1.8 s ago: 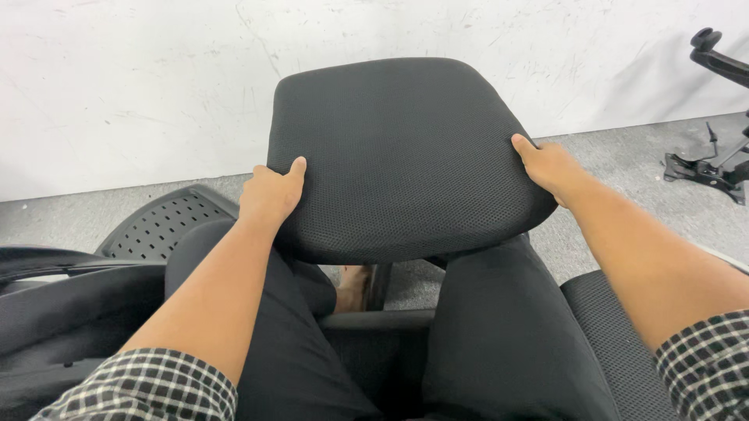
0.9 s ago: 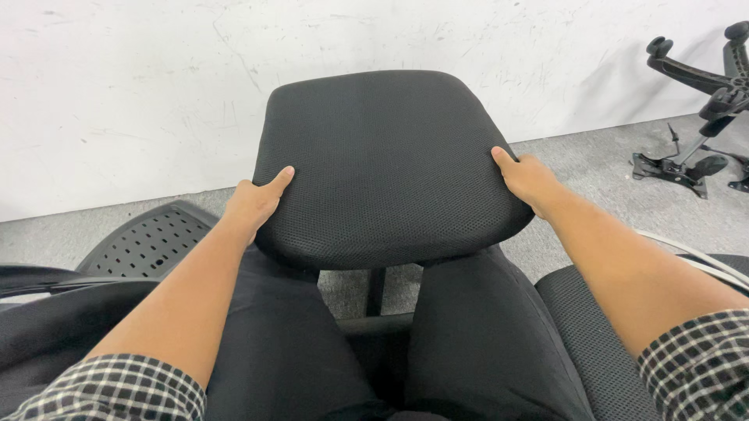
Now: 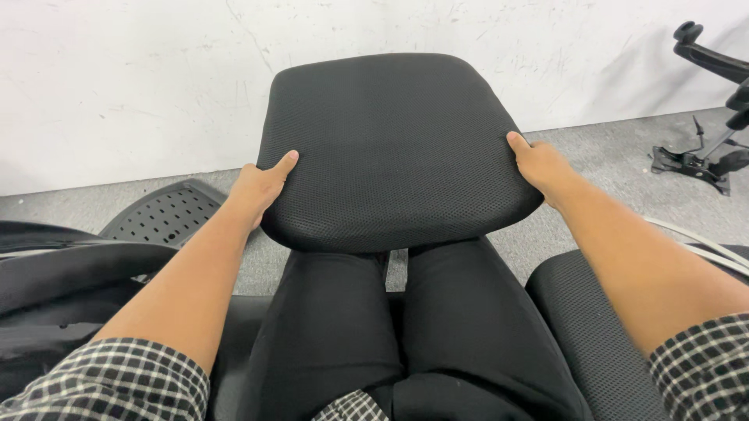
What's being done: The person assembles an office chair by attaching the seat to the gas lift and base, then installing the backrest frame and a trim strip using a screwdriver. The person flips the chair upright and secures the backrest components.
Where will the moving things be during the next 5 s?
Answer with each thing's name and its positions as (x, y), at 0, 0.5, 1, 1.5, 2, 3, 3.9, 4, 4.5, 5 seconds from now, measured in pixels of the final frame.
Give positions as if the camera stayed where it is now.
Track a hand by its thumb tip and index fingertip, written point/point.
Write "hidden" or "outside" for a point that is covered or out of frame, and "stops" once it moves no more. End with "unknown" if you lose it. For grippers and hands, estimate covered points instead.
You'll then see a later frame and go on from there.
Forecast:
black mesh office chair seat: (392, 152) (383, 152) (370, 150) (346, 152) (332, 151) (353, 135) (373, 147) (378, 145) (383, 149) (378, 158)
left hand: (294, 155)/(265, 175) (286, 158)/(258, 179) (276, 162)/(237, 182) (247, 165)/(216, 188) (235, 166)/(194, 192) (258, 150)/(226, 170) (268, 151)/(241, 174) (273, 150)/(242, 172) (275, 152)/(255, 176) (271, 165)/(247, 188)
right hand: (512, 135)/(518, 159) (504, 133)/(512, 153) (492, 122)/(499, 146) (469, 125)/(478, 148) (462, 121)/(469, 141) (488, 110)/(490, 138) (514, 138)/(517, 155) (520, 137)/(525, 157) (494, 133)/(503, 158) (493, 141)/(504, 162)

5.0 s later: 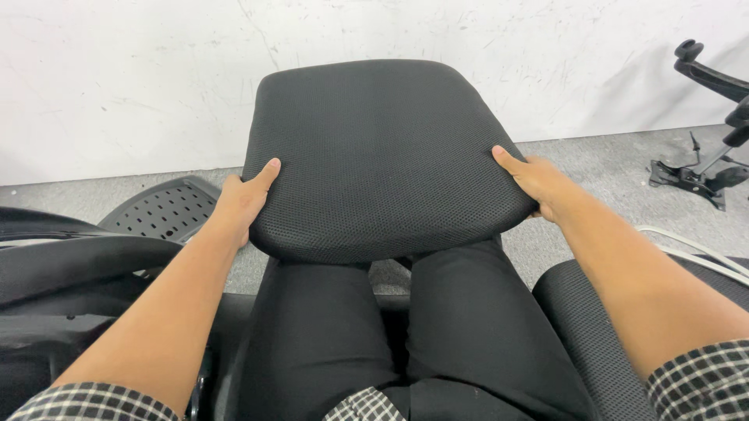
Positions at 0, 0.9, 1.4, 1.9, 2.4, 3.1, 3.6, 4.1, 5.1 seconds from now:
black mesh office chair seat: (382, 160) (407, 187) (396, 188) (394, 186) (390, 186) (386, 185) (383, 183) (389, 186) (384, 190)
left hand: (274, 162)/(248, 184) (293, 183)/(267, 199) (283, 184)/(257, 202) (282, 180)/(262, 199) (278, 179)/(260, 198) (276, 180)/(250, 196) (310, 184)/(265, 164) (454, 221)/(423, 173) (453, 258)/(431, 196)
right hand: (496, 149)/(506, 169) (533, 189)/(535, 207) (524, 179)/(537, 200) (523, 179)/(531, 201) (522, 174)/(534, 198) (492, 177)/(528, 154) (464, 185)/(489, 156) (484, 226)/(497, 183) (452, 236)/(445, 200)

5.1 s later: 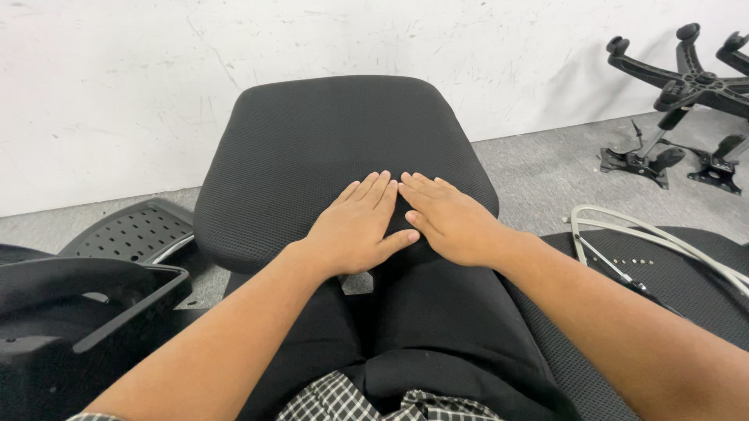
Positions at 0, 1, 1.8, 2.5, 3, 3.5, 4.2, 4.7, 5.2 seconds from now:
black plastic loop armrest frame: (70, 333) (70, 333) (70, 333) (70, 333) (70, 333) (70, 333) outside (3, 345) outside
left hand: (414, 234)/(391, 181) (435, 226)/(410, 174) (462, 242)/(455, 179) (222, 228)/(200, 177) outside (164, 291)/(168, 281) (160, 317)/(154, 310) (168, 317)/(162, 304) (181, 289)/(180, 277)
right hand: (412, 215)/(403, 184) (431, 214)/(420, 185) (516, 215)/(516, 192) (337, 201)/(325, 180) (268, 220)/(258, 204) (270, 226)/(259, 216) (270, 238)/(259, 225) (269, 237)/(258, 228) (266, 235)/(257, 231)

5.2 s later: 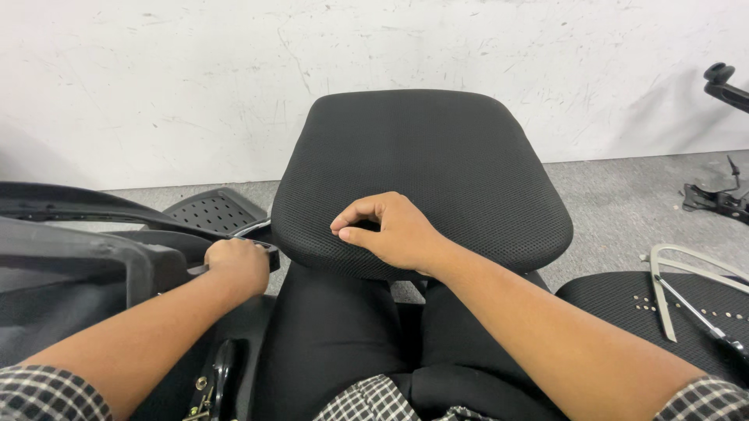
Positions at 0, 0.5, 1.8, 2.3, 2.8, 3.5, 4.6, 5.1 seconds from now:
black plastic loop armrest frame: (117, 257) (145, 197) (363, 129) (393, 136) (392, 135) (399, 135) (409, 132) (402, 140)
left hand: (251, 273)/(250, 262) (232, 210)/(255, 174) (402, 202)/(437, 155) (427, 206)/(449, 161) (410, 200)/(394, 168) (395, 182)/(376, 170) (407, 187)/(391, 169) (501, 224)/(502, 156)
right hand: (341, 233)/(332, 229) (358, 235)/(350, 232) (479, 172)/(519, 138) (471, 191)/(487, 156) (474, 189)/(492, 158) (503, 173)/(517, 135) (486, 192)/(529, 183) (520, 217)/(538, 158)

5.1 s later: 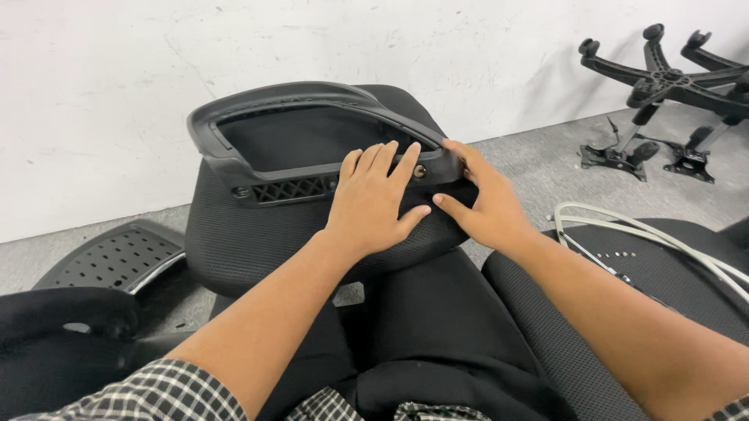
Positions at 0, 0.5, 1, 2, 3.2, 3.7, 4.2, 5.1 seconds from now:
curved gray trim strip: hidden (663, 240) (663, 240) (666, 239) (526, 87) (349, 70) (289, 69) (294, 100)
black-handled screwdriver: (623, 281) (623, 288) (623, 292) (622, 283) (538, 183) (475, 180) (456, 159) (498, 164)
left hand: (424, 210)/(413, 145) (497, 238)/(510, 199) (529, 250)/(520, 237) (494, 264)/(488, 242) (372, 140)/(372, 141) (334, 121)/(343, 132) (269, 119)/(283, 123) (223, 116)/(247, 128)
right hand: (440, 200)/(447, 144) (534, 219)/(538, 203) (589, 271)/(587, 262) (572, 274)/(591, 269) (491, 190)/(511, 183) (433, 189)/(438, 174) (420, 145)/(424, 137) (476, 125)/(475, 132)

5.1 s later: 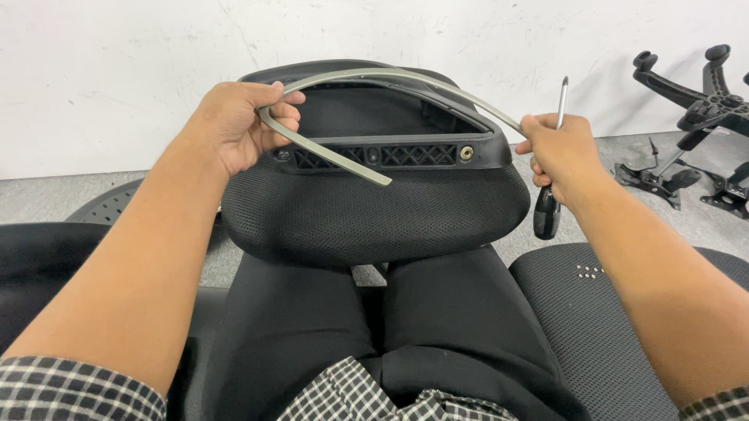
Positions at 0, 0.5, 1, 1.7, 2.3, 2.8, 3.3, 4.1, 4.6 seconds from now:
curved gray trim strip: (363, 71) (373, 58) (359, 55) (357, 65) (356, 81) (363, 77) (357, 80) stops
black-handled screwdriver: (552, 164) (576, 158) (544, 144) (514, 121) (503, 116) (504, 116) (505, 114) (502, 101) (501, 108)
left hand: (274, 84)/(295, 99) (267, 75)/(268, 80) (285, 97)/(273, 88) (253, 104)/(268, 107) (268, 94)/(270, 90) (294, 112)/(278, 94) (289, 109)/(275, 98) (306, 127)/(277, 107) (307, 128)/(279, 109)
right hand: (526, 122)/(522, 130) (526, 139)/(535, 147) (498, 133)/(492, 125) (481, 118)/(471, 109) (481, 120)/(465, 114) (481, 119)/(475, 120) (473, 121)/(468, 115) (474, 103)/(466, 98) (460, 118)/(466, 107)

